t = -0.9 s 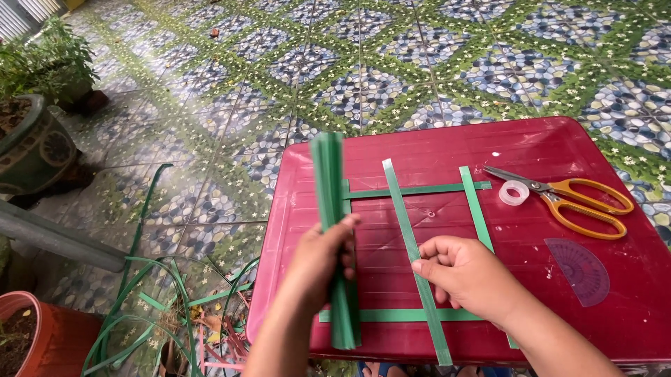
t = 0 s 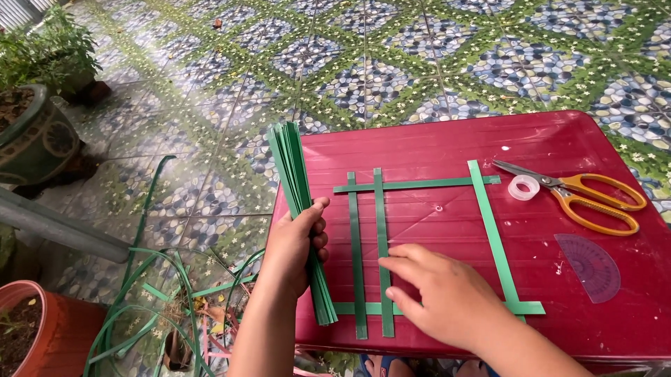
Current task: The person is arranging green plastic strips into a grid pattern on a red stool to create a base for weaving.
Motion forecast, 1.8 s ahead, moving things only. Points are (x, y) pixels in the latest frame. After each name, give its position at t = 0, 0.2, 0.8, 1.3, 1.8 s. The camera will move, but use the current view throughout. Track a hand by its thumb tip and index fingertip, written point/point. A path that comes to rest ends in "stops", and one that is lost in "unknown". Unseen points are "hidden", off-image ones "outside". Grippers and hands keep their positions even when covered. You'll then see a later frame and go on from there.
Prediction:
bundle of green plastic strips: (305, 223) (307, 223) (313, 226) (327, 233) (346, 226)
single green plastic strip: (383, 250) (384, 251) (382, 248) (388, 247) (400, 244)
left hand: (321, 204)/(326, 200) (323, 205)/(330, 201) (330, 207)/(333, 209) (345, 219)/(343, 232) (356, 248)/(343, 239)
right hand: (391, 289)/(382, 261) (386, 303)/(379, 271) (386, 306)/(382, 273) (400, 280)/(398, 258) (401, 283)/(401, 262)

